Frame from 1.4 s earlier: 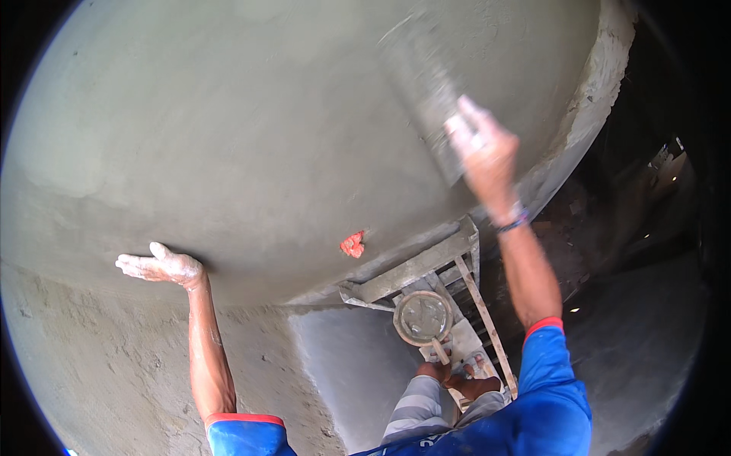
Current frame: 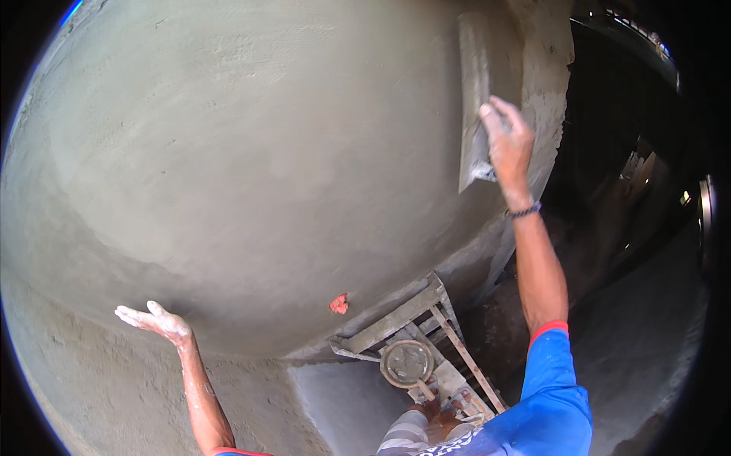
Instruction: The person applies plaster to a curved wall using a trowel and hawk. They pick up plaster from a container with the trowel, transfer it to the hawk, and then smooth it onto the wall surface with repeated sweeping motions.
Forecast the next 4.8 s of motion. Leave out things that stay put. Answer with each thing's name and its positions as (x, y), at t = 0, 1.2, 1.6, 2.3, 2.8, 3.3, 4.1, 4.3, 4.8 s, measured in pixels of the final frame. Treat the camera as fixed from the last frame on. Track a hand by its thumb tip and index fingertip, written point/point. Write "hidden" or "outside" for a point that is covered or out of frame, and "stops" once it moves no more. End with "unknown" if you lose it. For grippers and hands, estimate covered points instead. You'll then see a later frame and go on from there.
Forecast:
large rectangular steel finishing trowel: (475, 103) (309, 243) (368, 30) (521, 96) (340, 280) (500, 101) (498, 105) (436, 133) (494, 102)
left hand: (149, 301)/(119, 307) (141, 280)/(112, 289) (137, 281)/(109, 289) (127, 284)/(102, 291) (127, 288)/(104, 293) (129, 287)/(103, 293) (129, 288)/(103, 294) (127, 289)/(101, 295) (131, 284)/(105, 291)
right hand: (485, 107)/(494, 94) (323, 248)/(310, 228) (388, 52)/(399, 27) (520, 107)/(524, 103) (345, 290)/(350, 273) (510, 103)/(507, 98) (508, 97)/(505, 93) (438, 133)/(448, 117) (502, 97)/(499, 95)

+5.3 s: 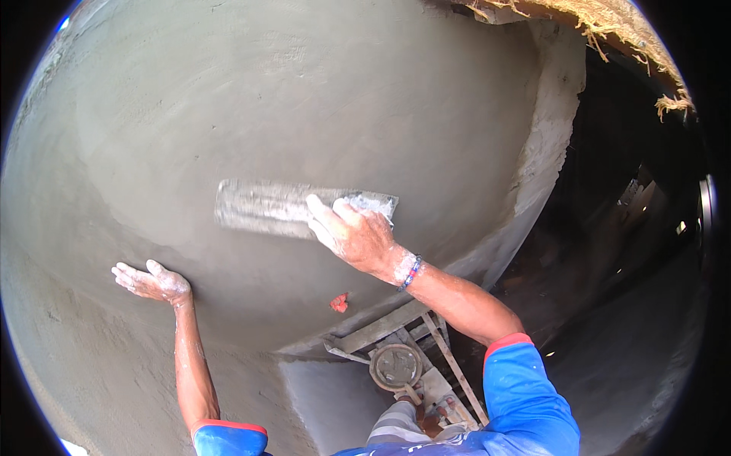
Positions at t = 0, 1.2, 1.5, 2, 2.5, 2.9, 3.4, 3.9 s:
large rectangular steel finishing trowel: (304, 211) (485, 148) (367, 259) (508, 191) (360, 270) (428, 269) (379, 206) (446, 272)
left hand: (150, 260)/(119, 265) (137, 260)/(110, 264) (126, 260)/(102, 264) (119, 257)/(97, 260) (116, 258)/(93, 260) (123, 255)/(100, 255) (115, 259)/(104, 254) (114, 253)/(94, 250)
right hand: (323, 219)/(322, 191) (486, 139)/(494, 125) (371, 270)/(376, 250) (515, 182)/(519, 177) (364, 285)/(374, 269) (438, 270)/(433, 275) (375, 234)/(391, 216) (460, 268)/(454, 274)

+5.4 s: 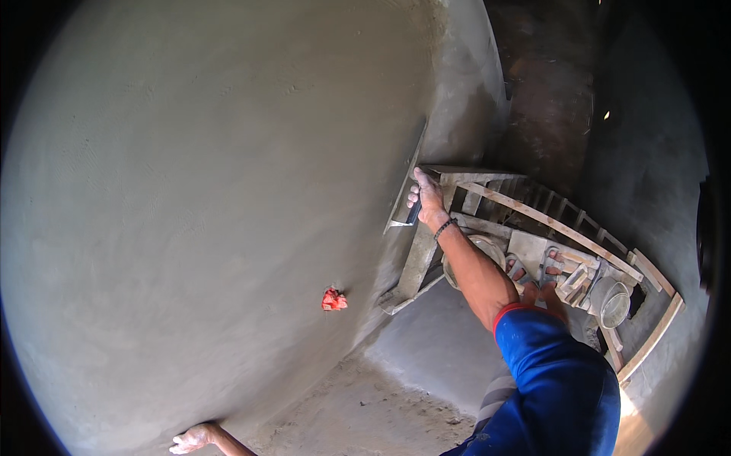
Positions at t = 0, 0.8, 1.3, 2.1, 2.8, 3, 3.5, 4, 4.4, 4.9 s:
large rectangular steel finishing trowel: (408, 177) (402, 248) (335, 137) (154, 72) outside (196, 240) (77, 83) (231, 376) hidden (107, 423)
left hand: (172, 434)/(166, 445) (170, 434)/(164, 445) (176, 442)/(173, 449) (179, 435)/(174, 446) (178, 435)/(174, 446) (177, 439)/(173, 451) (174, 431)/(170, 445) (176, 426)/(172, 442) (172, 414)/(167, 437) outside
right hand: (415, 169)/(414, 177) (403, 239)/(400, 237) (344, 129)/(343, 133) (169, 92)/(190, 50) (207, 8)/outside (227, 257)/(212, 224) (74, 116)/(93, 58) (238, 367)/(216, 361) unknown

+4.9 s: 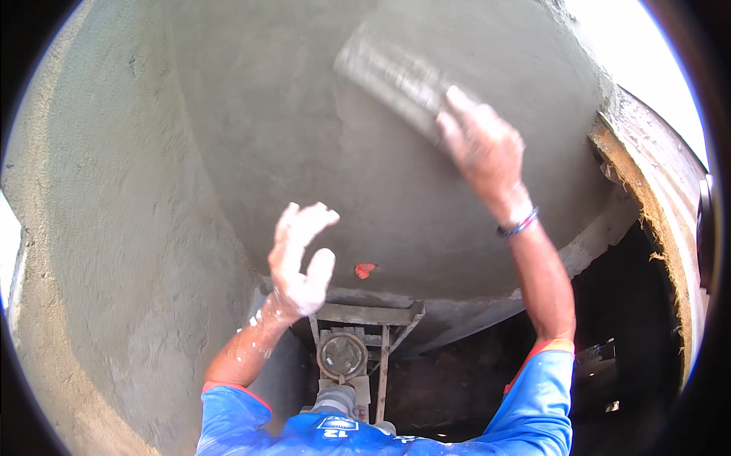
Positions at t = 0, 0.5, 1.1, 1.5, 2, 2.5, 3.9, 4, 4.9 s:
large rectangular steel finishing trowel: (409, 93) (374, 207) (409, 273) (479, 322) (453, 330) (360, 364) (339, 370) stops
small wooden-handled scooping trowel: (342, 377) (342, 377) (342, 377) (342, 377) (342, 377) (342, 377) (358, 357) (359, 358) (369, 356)
left hand: (331, 248)/(327, 213) (556, 346)/(551, 332) (617, 317)/(616, 315) (474, 298)/(476, 296) (440, 334)/(447, 342) (355, 367)/(364, 370) (328, 369)/(336, 370) (329, 369)/(336, 371) (338, 364)/(345, 364)
right hand: (441, 124)/(448, 99) (383, 213)/(376, 196) (460, 305)/(452, 297) (480, 328)/(474, 322) (452, 331)/(437, 323) (401, 380)/(395, 381) (354, 366)/(358, 369) (355, 366)/(359, 369) (373, 372)/(376, 369)

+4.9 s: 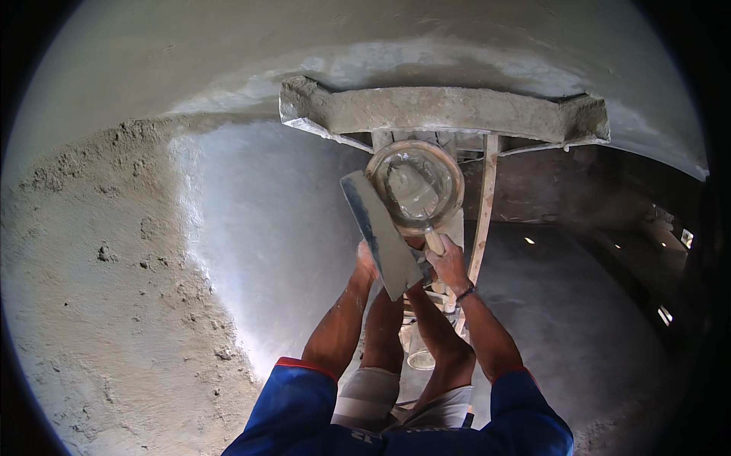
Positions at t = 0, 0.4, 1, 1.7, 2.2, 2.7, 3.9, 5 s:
large rectangular steel finishing trowel: (380, 234) (417, 221) (430, 218) (395, 234) (573, 351) hidden hidden hidden
small wooden-handled scooping trowel: (425, 219) (430, 256) (436, 304) hidden hidden hidden (401, 246) (401, 246)
left hand: (377, 230)/(389, 228) (407, 215)/(420, 212) (417, 220)/(434, 218) (383, 241)/(409, 230) (518, 382)/(630, 288) unknown
right hand: (428, 250)/(435, 241) (440, 296)/(452, 273) (441, 340)/(459, 317) (454, 246)/(451, 241) (509, 362)/(536, 328) unknown

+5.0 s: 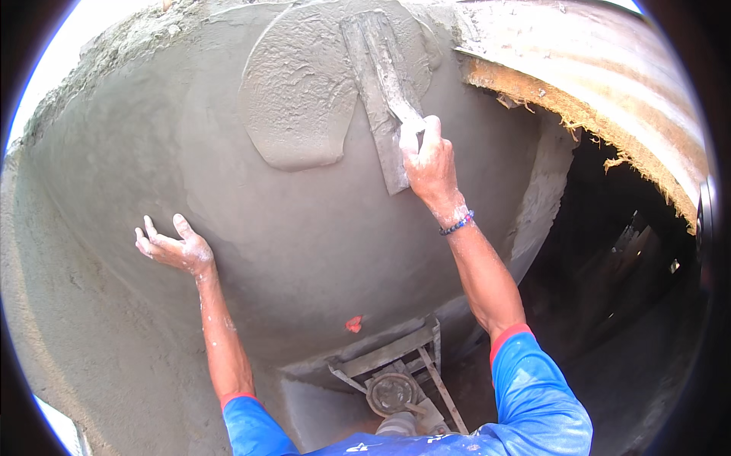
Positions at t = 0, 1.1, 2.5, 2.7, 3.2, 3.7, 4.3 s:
large rectangular steel finishing trowel: (386, 100) (412, 125) (452, 241) (434, 179) (290, 86) (351, 217) (427, 78)
right hand: (406, 131)/(423, 132) (409, 155)/(426, 157) (455, 253)/(460, 252) (447, 208)/(450, 205) (316, 83)/(334, 84) (371, 228)/(383, 210) (451, 82)/(447, 100)

